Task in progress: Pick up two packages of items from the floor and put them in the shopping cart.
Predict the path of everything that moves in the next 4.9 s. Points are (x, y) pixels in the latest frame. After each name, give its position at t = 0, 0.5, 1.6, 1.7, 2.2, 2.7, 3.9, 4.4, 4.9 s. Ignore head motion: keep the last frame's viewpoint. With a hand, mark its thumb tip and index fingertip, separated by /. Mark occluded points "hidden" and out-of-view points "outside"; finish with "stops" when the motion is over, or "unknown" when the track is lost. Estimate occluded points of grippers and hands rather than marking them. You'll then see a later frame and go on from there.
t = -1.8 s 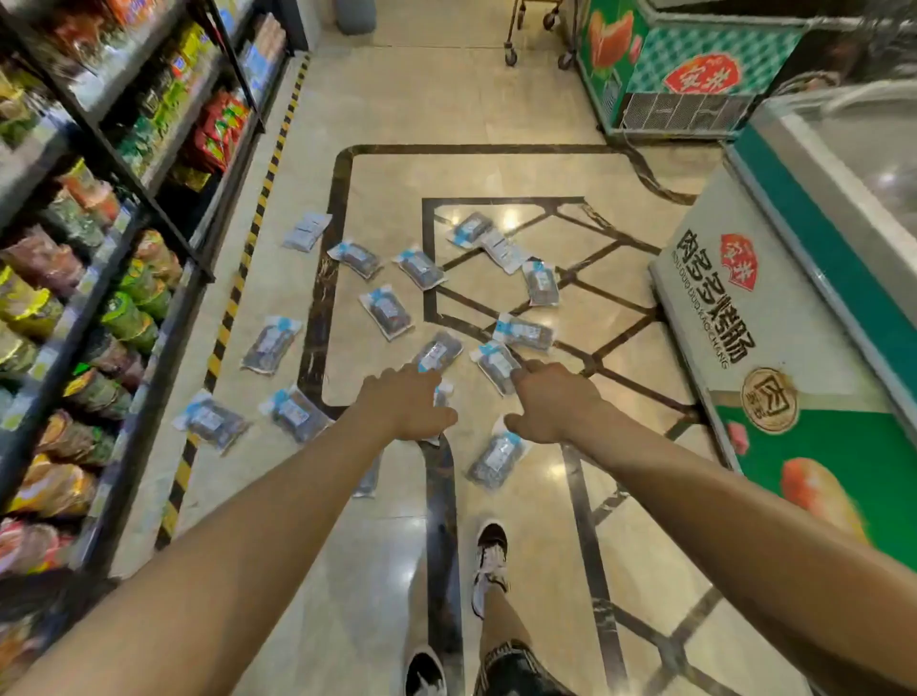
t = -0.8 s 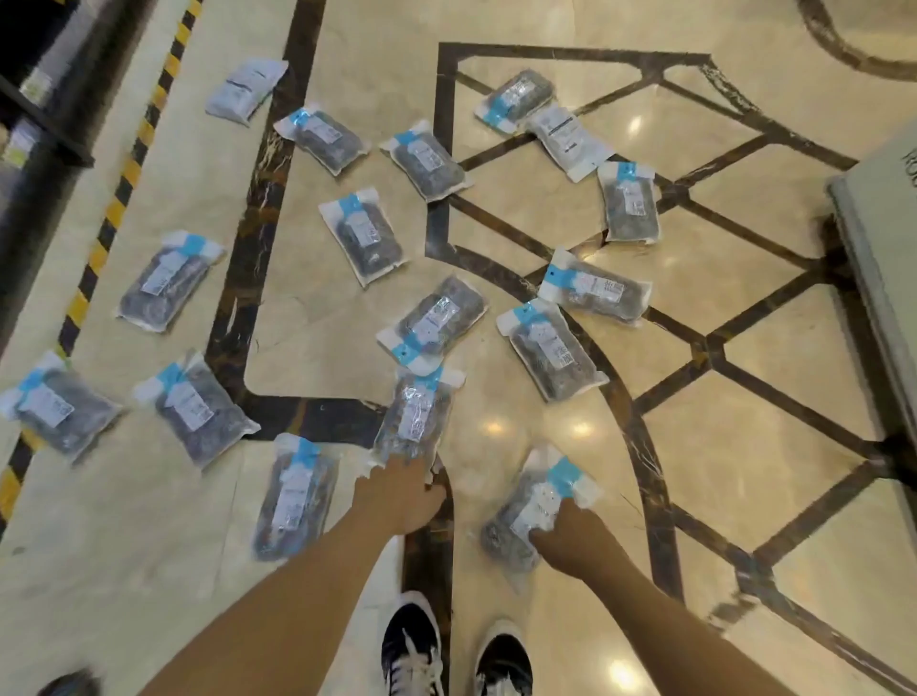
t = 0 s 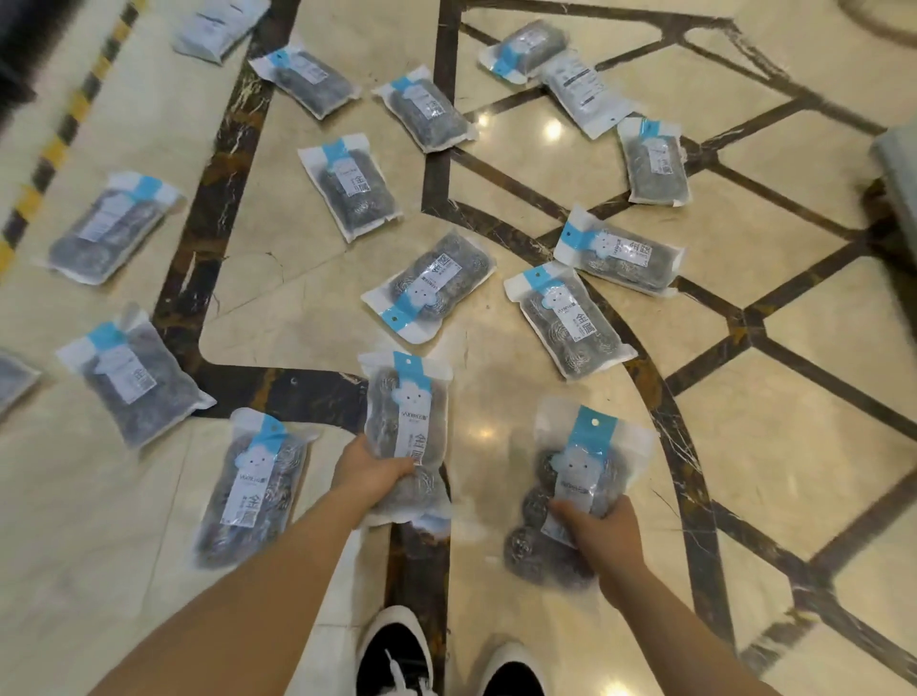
steel scourer pack with blue label: (576, 495) outside hidden hidden hidden hidden outside outside hidden

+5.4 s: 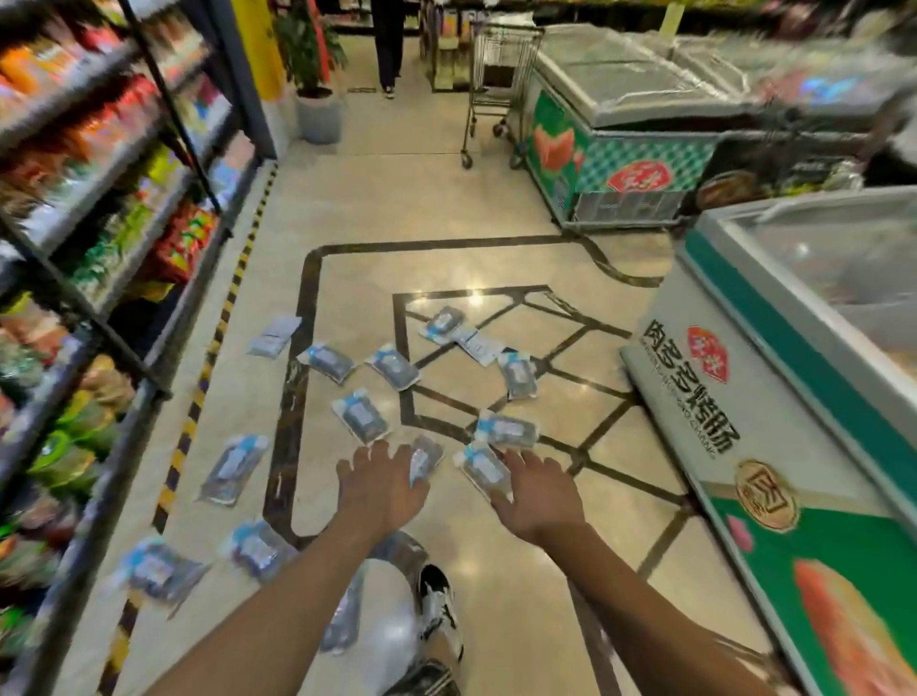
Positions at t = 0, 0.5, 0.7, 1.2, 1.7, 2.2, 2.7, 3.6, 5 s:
steel scourer pack with blue label: (423, 458) (423, 458) (423, 458) (423, 458) (409, 466) (403, 500) (430, 472) (189, 493) outside
steel scourer pack with blue label: (484, 469) (484, 469) (484, 469) (484, 469) (482, 471) (484, 479) (482, 455) (277, 410) outside
left hand: (423, 476)/(408, 447) (442, 373)/(429, 367) (437, 375)/(424, 377) (437, 449)/(426, 447) (438, 458)/(426, 453) (425, 503)/(392, 505) (425, 455)/(419, 472) (159, 485)/(168, 495) outside
right hand: (490, 491)/(506, 455) (490, 378)/(507, 369) (487, 382)/(501, 374) (477, 450)/(488, 449) (484, 475)/(502, 461) (477, 483)/(495, 488) (481, 461)/(491, 452) (271, 406)/(281, 405) outside

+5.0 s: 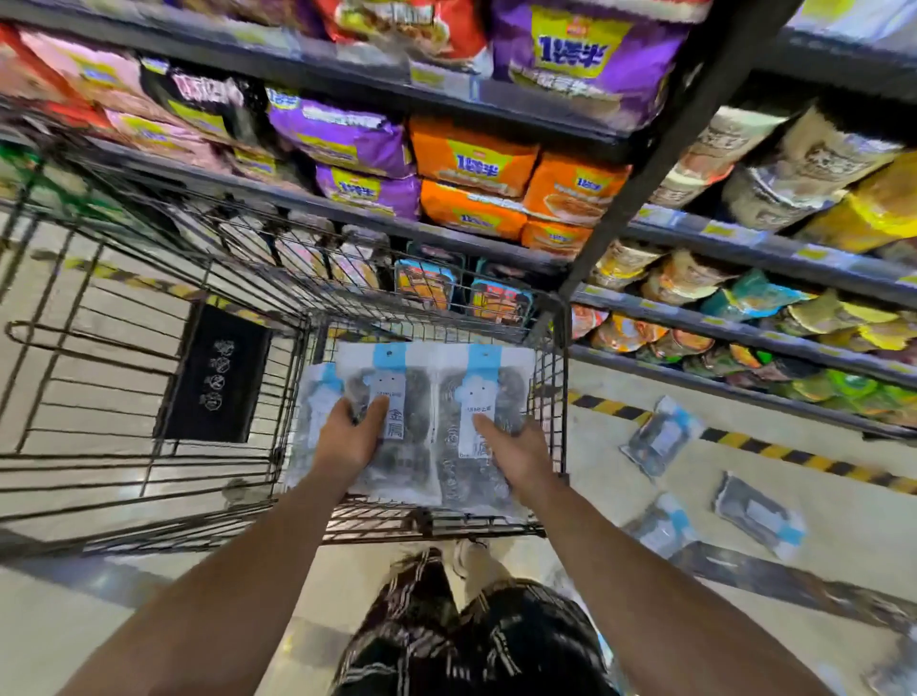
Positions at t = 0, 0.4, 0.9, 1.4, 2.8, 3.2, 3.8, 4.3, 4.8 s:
steel scourer pack with blue label: (391, 420) (386, 411) (390, 413) (394, 442) stops
steel scourer pack with blue label: (481, 426) (468, 425) (466, 426) (466, 439) stops
left hand: (383, 399)/(372, 423) (387, 404)/(377, 408) (390, 407)/(371, 398) (445, 372)/(436, 349) outside outside outside outside outside
right hand: (473, 416)/(486, 422) (457, 421)/(470, 427) (471, 430)/(491, 434) (494, 400)/(527, 391) outside outside outside outside outside

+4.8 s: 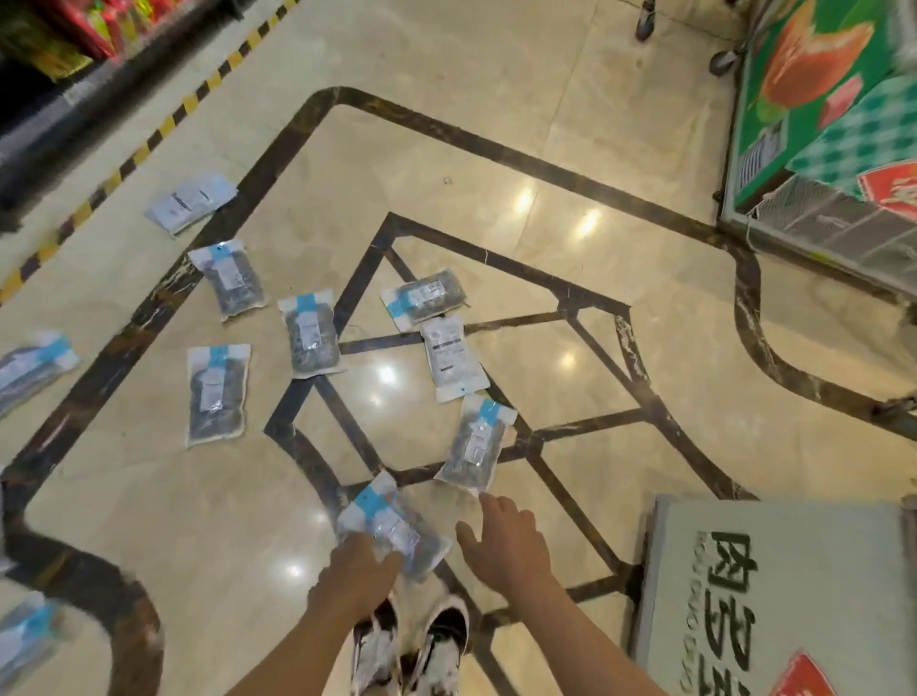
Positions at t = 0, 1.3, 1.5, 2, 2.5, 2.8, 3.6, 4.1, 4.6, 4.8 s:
steel scourer pack with blue label: (394, 528) (369, 504) (337, 520) outside hidden hidden hidden hidden hidden hidden
steel scourer pack with blue label: (477, 443) (462, 488) (436, 495) outside hidden hidden hidden hidden hidden hidden
left hand: (397, 556)/(367, 551) (370, 508)/(361, 503) (327, 519)/(320, 508) outside unknown
right hand: (462, 523)/(481, 501) (463, 508)/(475, 491) (438, 514)/(450, 491) outside unknown

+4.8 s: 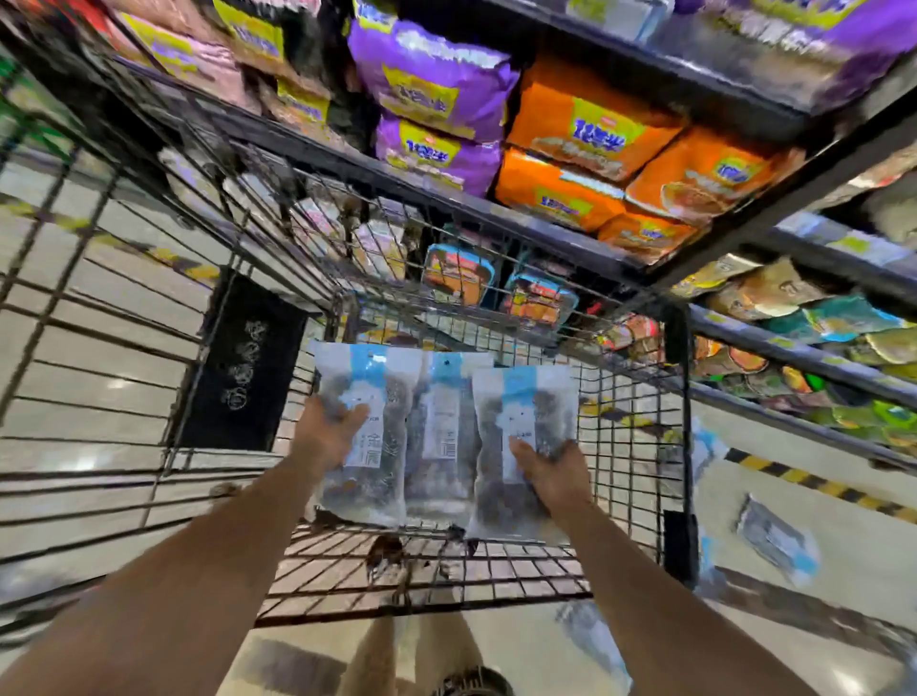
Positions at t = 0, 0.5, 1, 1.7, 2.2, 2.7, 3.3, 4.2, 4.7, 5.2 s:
steel scourer pack with blue label: (364, 431) (359, 434) (354, 544) hidden hidden hidden hidden hidden hidden hidden
steel scourer pack with blue label: (521, 452) (528, 450) (562, 533) hidden hidden hidden hidden hidden hidden hidden
left hand: (363, 413)/(343, 410) (381, 421)/(346, 413) (428, 449)/(406, 403) outside outside outside outside outside outside outside
right hand: (510, 438)/(532, 454) (522, 456)/(556, 454) (564, 494)/(598, 440) outside outside outside outside outside outside outside

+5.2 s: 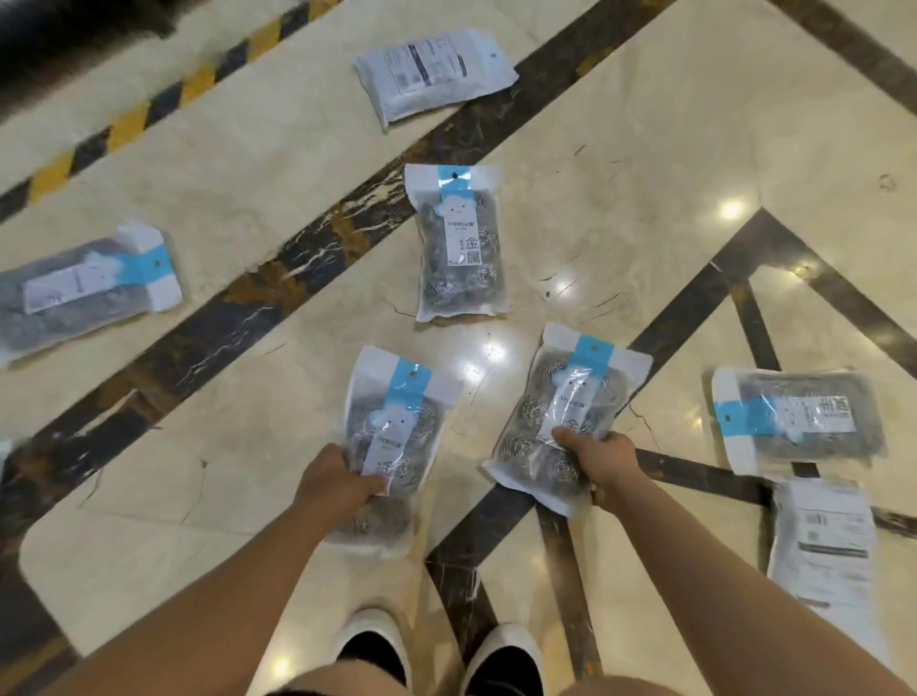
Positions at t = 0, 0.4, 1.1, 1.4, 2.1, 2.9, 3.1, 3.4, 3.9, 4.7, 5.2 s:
steel scourer pack with blue label: (390, 448) (396, 499) hidden hidden hidden hidden hidden hidden hidden hidden hidden
steel scourer pack with blue label: (567, 418) (665, 498) hidden hidden hidden hidden hidden hidden hidden hidden hidden
left hand: (387, 484)/(353, 470) (402, 509)/(333, 518) unknown
right hand: (557, 439)/(573, 442) (666, 541)/(689, 513) unknown

